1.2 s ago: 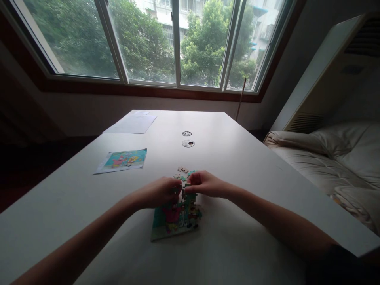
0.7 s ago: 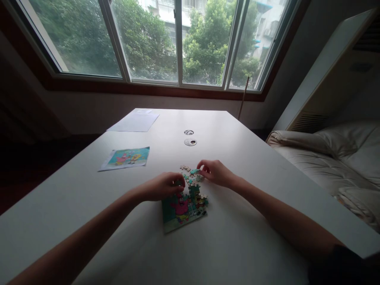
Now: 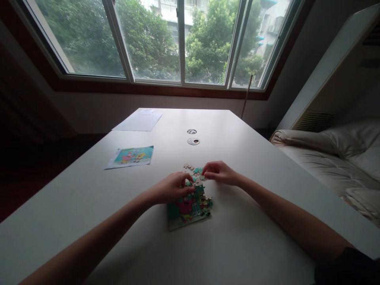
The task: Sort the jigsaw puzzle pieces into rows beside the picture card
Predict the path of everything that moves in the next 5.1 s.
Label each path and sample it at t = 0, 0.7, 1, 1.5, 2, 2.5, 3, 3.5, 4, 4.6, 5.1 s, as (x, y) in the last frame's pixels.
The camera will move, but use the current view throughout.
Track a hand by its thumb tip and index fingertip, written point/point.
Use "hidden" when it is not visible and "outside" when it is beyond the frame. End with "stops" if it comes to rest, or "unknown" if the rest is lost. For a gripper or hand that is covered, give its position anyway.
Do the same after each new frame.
assembled jigsaw puzzle section: (188, 207) (188, 208) (188, 208) (188, 208) (188, 208) (188, 208) (188, 208) (188, 208) (189, 208) (181, 204) (173, 210)
left hand: (194, 189)/(193, 184) (196, 183)/(192, 184) (193, 179)/(190, 181) (194, 180)/(193, 179) (191, 177)/(191, 171) (193, 181)/(193, 181) (193, 177)/(191, 179) (187, 174)/(187, 175) (179, 209)/(185, 189) (163, 208)/(177, 182) (195, 187)/(194, 185)
right hand: (204, 177)/(203, 176) (196, 184)/(196, 184) (197, 175)/(195, 179) (194, 180)/(195, 180) (194, 177)/(195, 178) (195, 173)/(196, 174) (195, 173)/(196, 174) (198, 173)/(197, 170) (207, 219)/(203, 197) (197, 216)/(196, 197) (198, 179)/(200, 175)

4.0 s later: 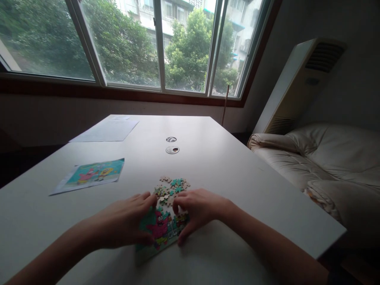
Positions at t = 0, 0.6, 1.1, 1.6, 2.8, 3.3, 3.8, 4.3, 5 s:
assembled jigsaw puzzle section: (160, 232) (151, 229) (140, 240) (140, 240) (140, 240) (147, 238) (154, 242) (162, 240) (161, 220)
left hand: (148, 236)/(158, 208) (130, 236)/(150, 200) (167, 205)/(168, 202) (168, 191)/(168, 192) (159, 197)/(155, 199) (134, 243)/(153, 202) (138, 249)/(156, 199) (161, 215)/(162, 210) (167, 198)/(168, 196)
right hand: (181, 241)/(179, 216) (170, 241)/(170, 216) (171, 196)/(175, 190) (174, 189)/(176, 188) (176, 195)/(175, 194) (170, 210)/(174, 196) (173, 236)/(171, 205) (169, 217)/(171, 211) (173, 197)/(172, 195)

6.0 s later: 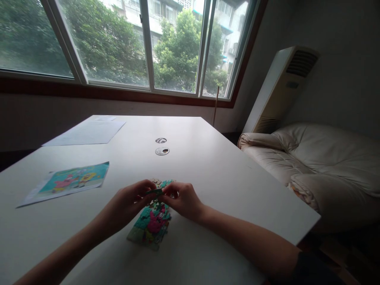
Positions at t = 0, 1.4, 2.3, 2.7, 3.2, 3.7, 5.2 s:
left hand: (157, 196)/(155, 194) (155, 194)/(157, 191) (159, 205)/(163, 200) (160, 199)/(159, 194) (148, 203)/(146, 199) (142, 236)/(142, 218) (153, 211)/(154, 209)
right hand: (159, 198)/(161, 195) (168, 192)/(164, 190) (163, 195)/(163, 197) (164, 190)/(165, 193) (165, 206)/(163, 197) (163, 221)/(161, 211) (165, 189)/(164, 183)

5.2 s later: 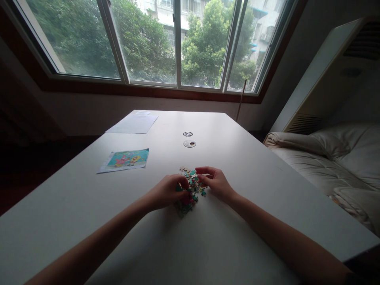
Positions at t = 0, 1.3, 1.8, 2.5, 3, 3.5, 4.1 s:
assembled jigsaw puzzle section: (185, 199) (185, 182) (184, 179) (184, 177) hidden hidden hidden
left hand: (187, 192)/(187, 191) (193, 189)/(191, 182) (193, 183)/(190, 183) (193, 178)/(189, 176) (193, 181)/(189, 180) (190, 182)/(188, 181) (181, 219)/(165, 217)
right hand: (198, 176)/(195, 171) (196, 180)/(196, 178) (196, 178)/(196, 179) (197, 173)/(196, 185) (198, 176)/(197, 175) (198, 177)/(197, 175) (188, 227)/(185, 206)

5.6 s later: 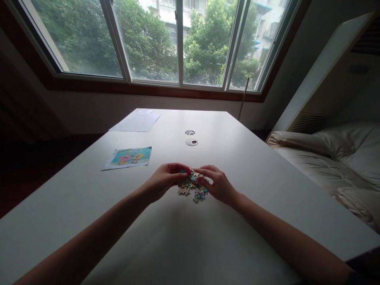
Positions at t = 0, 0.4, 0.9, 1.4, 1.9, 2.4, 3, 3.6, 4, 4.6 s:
pile of loose jigsaw pieces: (194, 186) (194, 186) (194, 186) (194, 186) (194, 186) (194, 186) (194, 190) (182, 182) (195, 200) (153, 199)
left hand: (190, 175)/(190, 171) (195, 178)/(193, 174) (195, 178)/(195, 176) (192, 175)/(193, 173) (194, 178)/(191, 175) (193, 178)/(189, 175) (195, 186)/(193, 170) (213, 186)/(211, 178) (184, 182)/(186, 179) (148, 210)/(149, 181)
right hand: (199, 179)/(194, 172) (199, 175)/(199, 173) (199, 175)/(196, 174) (199, 175)/(197, 173) (196, 179)/(194, 176) (198, 179)/(198, 176) (219, 186)/(213, 181) (235, 169)/(231, 165) (194, 186)/(190, 175) (163, 221)/(156, 175)

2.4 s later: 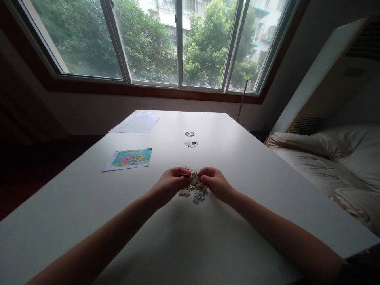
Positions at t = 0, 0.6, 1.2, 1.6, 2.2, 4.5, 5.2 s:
pile of loose jigsaw pieces: (195, 188) (196, 187) (184, 180) (194, 196) (160, 194) (114, 194) (114, 194)
left hand: (193, 179)/(189, 176) (195, 187)/(194, 170) (213, 186)/(211, 179) (185, 183)/(186, 179) (149, 209)/(150, 181) (181, 202)/(179, 185) (204, 188)/(195, 171)
right hand: (199, 180)/(199, 177) (219, 186)/(213, 182) (234, 170)/(231, 166) (194, 187)/(191, 176) (164, 220)/(157, 175) (200, 193)/(200, 172) (213, 185)/(214, 167)

